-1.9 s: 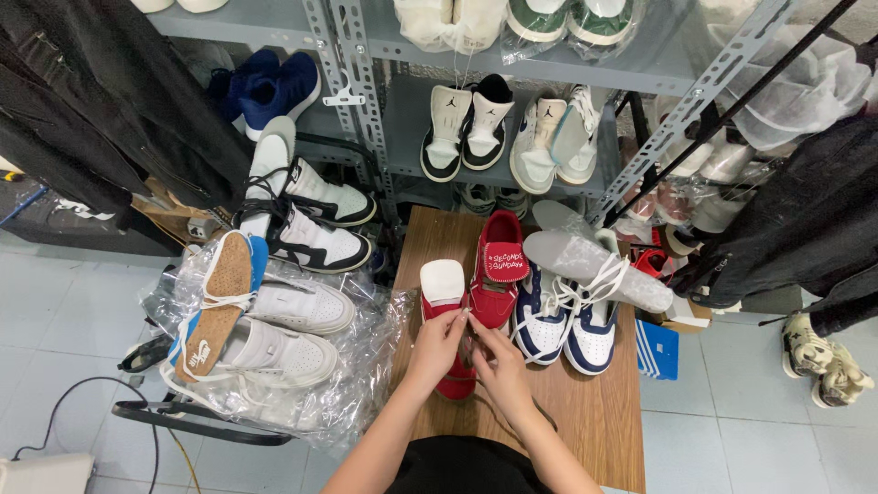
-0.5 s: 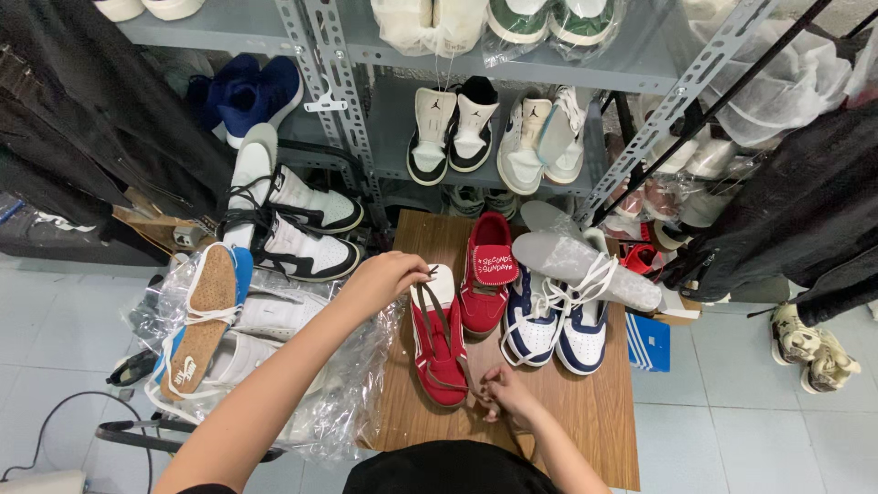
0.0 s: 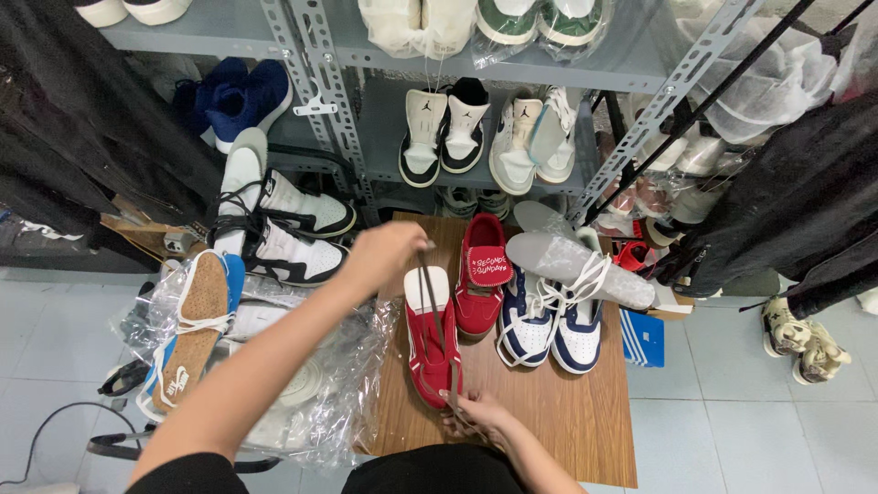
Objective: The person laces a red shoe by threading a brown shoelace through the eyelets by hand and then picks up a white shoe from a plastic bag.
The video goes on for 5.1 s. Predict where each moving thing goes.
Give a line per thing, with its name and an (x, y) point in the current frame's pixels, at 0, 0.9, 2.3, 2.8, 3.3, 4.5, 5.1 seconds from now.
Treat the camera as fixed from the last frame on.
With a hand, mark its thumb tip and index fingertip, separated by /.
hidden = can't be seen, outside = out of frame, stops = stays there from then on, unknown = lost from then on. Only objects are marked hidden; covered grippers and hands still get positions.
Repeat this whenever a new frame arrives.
red shoe with white tongue lining: (434, 343) (459, 366) (428, 349) stops
brown shoelace: (442, 336) (339, 248) (397, 352) (456, 358) (466, 362) (406, 375) (420, 378)
left hand: (424, 246)/(421, 243) (206, 120)/(204, 126) (35, 249)/(55, 247) (396, 325)/(379, 297) (460, 357)/(464, 367) (342, 397)/(338, 410) (429, 359)/(433, 346)
right hand: (446, 393)/(449, 409) (506, 405)/(514, 406) (559, 313)/(538, 331) (619, 292)/(601, 322) (623, 305)/(606, 305) (503, 365)/(500, 354) (453, 355)/(458, 352)

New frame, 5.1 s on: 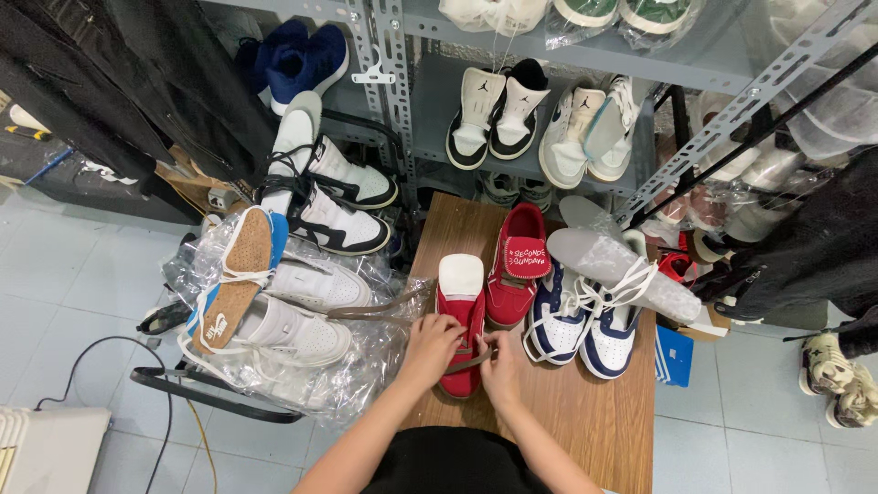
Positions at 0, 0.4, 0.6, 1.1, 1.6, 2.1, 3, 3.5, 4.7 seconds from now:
brown shoelace: (446, 360) (452, 358) (451, 359) (448, 342) (371, 300) (369, 293) (469, 338) (453, 344) (475, 359)
left hand: (458, 342)/(463, 330) (464, 345)/(469, 339) (465, 345)/(468, 339) (420, 300)/(423, 298) (164, 235)/(158, 240) (164, 213)/(167, 217) (417, 335)/(415, 320) (365, 327)/(366, 309) (389, 327)/(398, 305)
right hand: (481, 341)/(486, 339) (482, 347)/(487, 338) (477, 344)/(480, 324) (485, 340)/(481, 325) (479, 346)/(479, 329) (452, 330)/(463, 315) (753, 350)/(722, 329) (510, 378)/(519, 348) (574, 389)/(569, 415)

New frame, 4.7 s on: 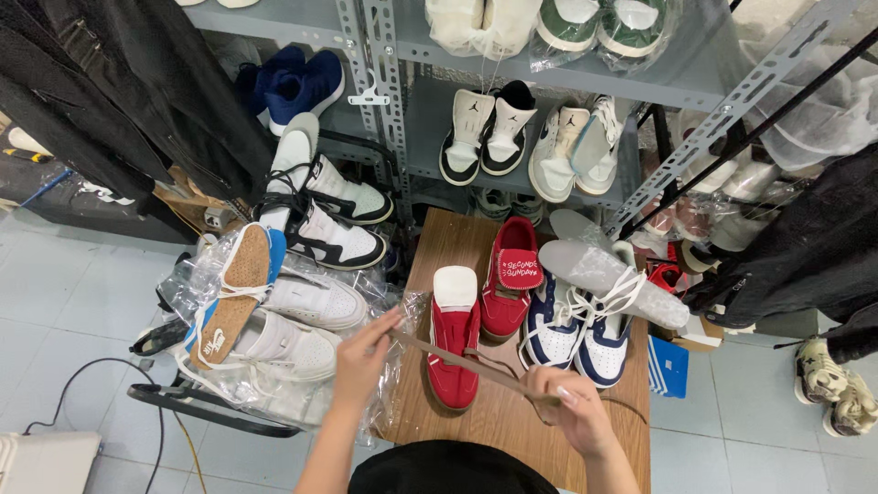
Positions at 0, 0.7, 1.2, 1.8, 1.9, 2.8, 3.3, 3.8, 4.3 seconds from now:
brown shoelace: (469, 365) (458, 366) (449, 392) (451, 388) (451, 388) (459, 375) (511, 353) stops
left hand: (386, 336)/(395, 314) (419, 345)/(421, 336) (432, 350)/(431, 346) (432, 348)/(430, 346) (432, 350)/(431, 348) (438, 346)/(437, 335) (438, 350)/(439, 336) (442, 347)/(442, 339) (445, 341)/(438, 337)
right hand: (566, 392)/(562, 419) (394, 465)/(390, 456) (457, 375)/(445, 355) (451, 347)/(445, 341) (447, 350)/(444, 342) (475, 339)/(481, 335) (741, 342)/(727, 328) (613, 332)/(629, 318) (462, 346)/(465, 339)

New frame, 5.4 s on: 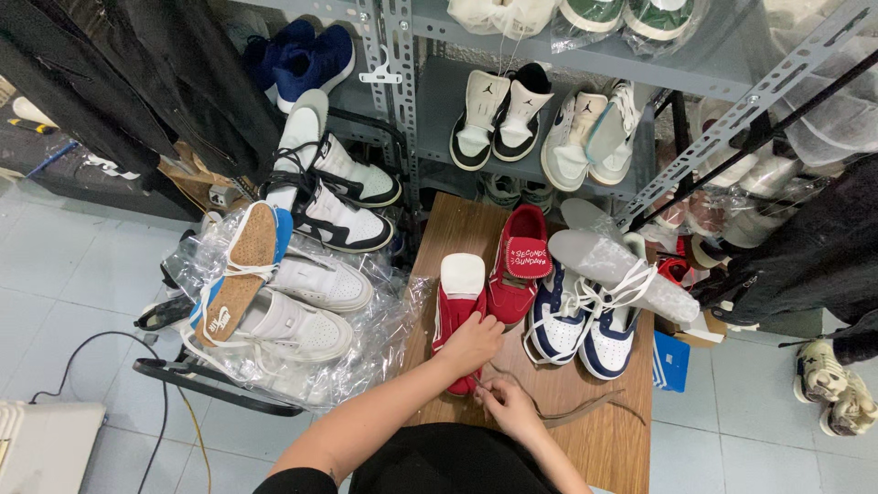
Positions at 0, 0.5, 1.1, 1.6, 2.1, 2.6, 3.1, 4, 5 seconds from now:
brown shoelace: (501, 377) (466, 351) (440, 335) (453, 341) (444, 346) (444, 348) (448, 346) (432, 334) (388, 310)
left hand: (492, 346)/(490, 343) (403, 317)/(410, 315) (299, 286)/(248, 276) (471, 335)/(473, 348) (400, 336)/(405, 351) (392, 358)/(390, 365) (431, 348)/(430, 337) (466, 340)/(469, 334) (223, 271)/(219, 274)
right hand: (480, 392)/(480, 395) (493, 378)/(495, 389) (567, 335)/(562, 352) (573, 344)/(585, 360) (520, 340)/(516, 341) (504, 344)/(501, 336) (488, 344)/(487, 340) (484, 347)/(477, 323) (484, 345)/(484, 327)

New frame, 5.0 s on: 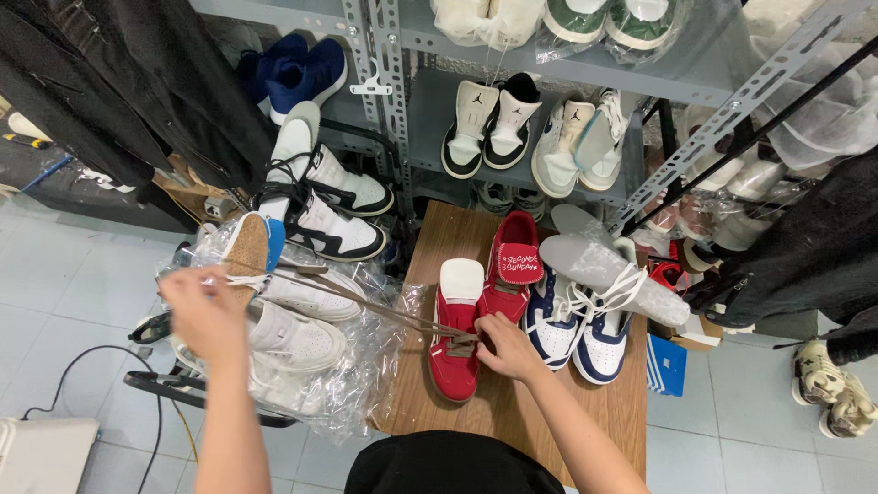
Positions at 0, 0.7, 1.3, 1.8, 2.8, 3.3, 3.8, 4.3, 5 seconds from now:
brown shoelace: (384, 312) (443, 312) (456, 346) (460, 342) (433, 336) (449, 357) (451, 353) (440, 356) (442, 362)
left hand: (220, 274)/(216, 276) (385, 292)/(382, 266) (424, 348)/(423, 338) (390, 317)/(385, 303) (322, 285)/(327, 262) (422, 332)/(424, 316) (430, 335)/(432, 326) stops
right hand: (480, 346)/(480, 328) (539, 297)/(524, 305) (599, 386)/(608, 388) (501, 373)/(533, 355) (468, 354)/(461, 359) (434, 431)/(419, 410) (407, 410)/(399, 395) (451, 351)/(452, 341) (449, 341)/(449, 332)

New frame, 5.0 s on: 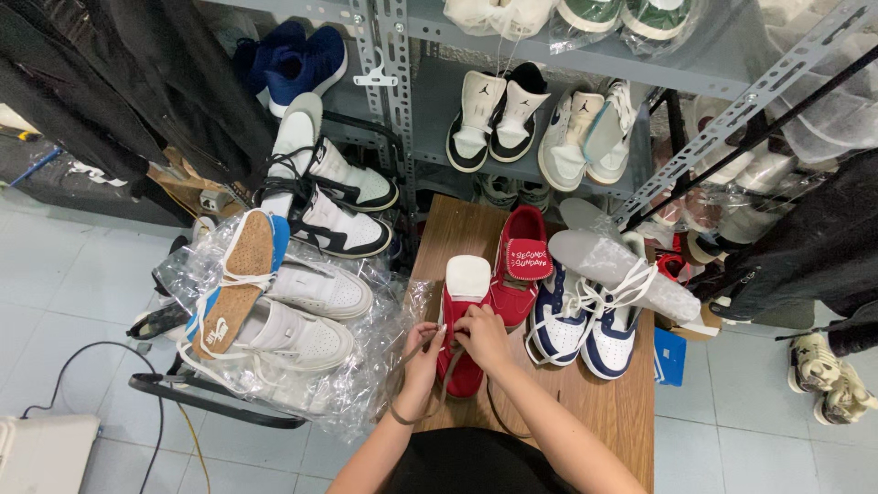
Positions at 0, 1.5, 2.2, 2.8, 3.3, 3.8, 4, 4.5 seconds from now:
brown shoelace: (451, 361) (492, 383) (466, 358) (505, 348) (448, 337) (434, 332) (456, 336) (467, 340)
left hand: (442, 330)/(438, 325) (478, 387)/(480, 365) (422, 420)/(433, 410) (487, 372)/(484, 332) (354, 320)/(373, 320) (315, 320)/(307, 332) (361, 322)/(316, 309) (477, 353)/(471, 339)
right hand: (458, 339)/(458, 330) (706, 445)/(677, 422) (490, 351)/(504, 360) (607, 381)/(598, 406) (465, 351)/(466, 355) (487, 347)/(481, 357) (550, 343)/(541, 360) (570, 359)/(582, 372)

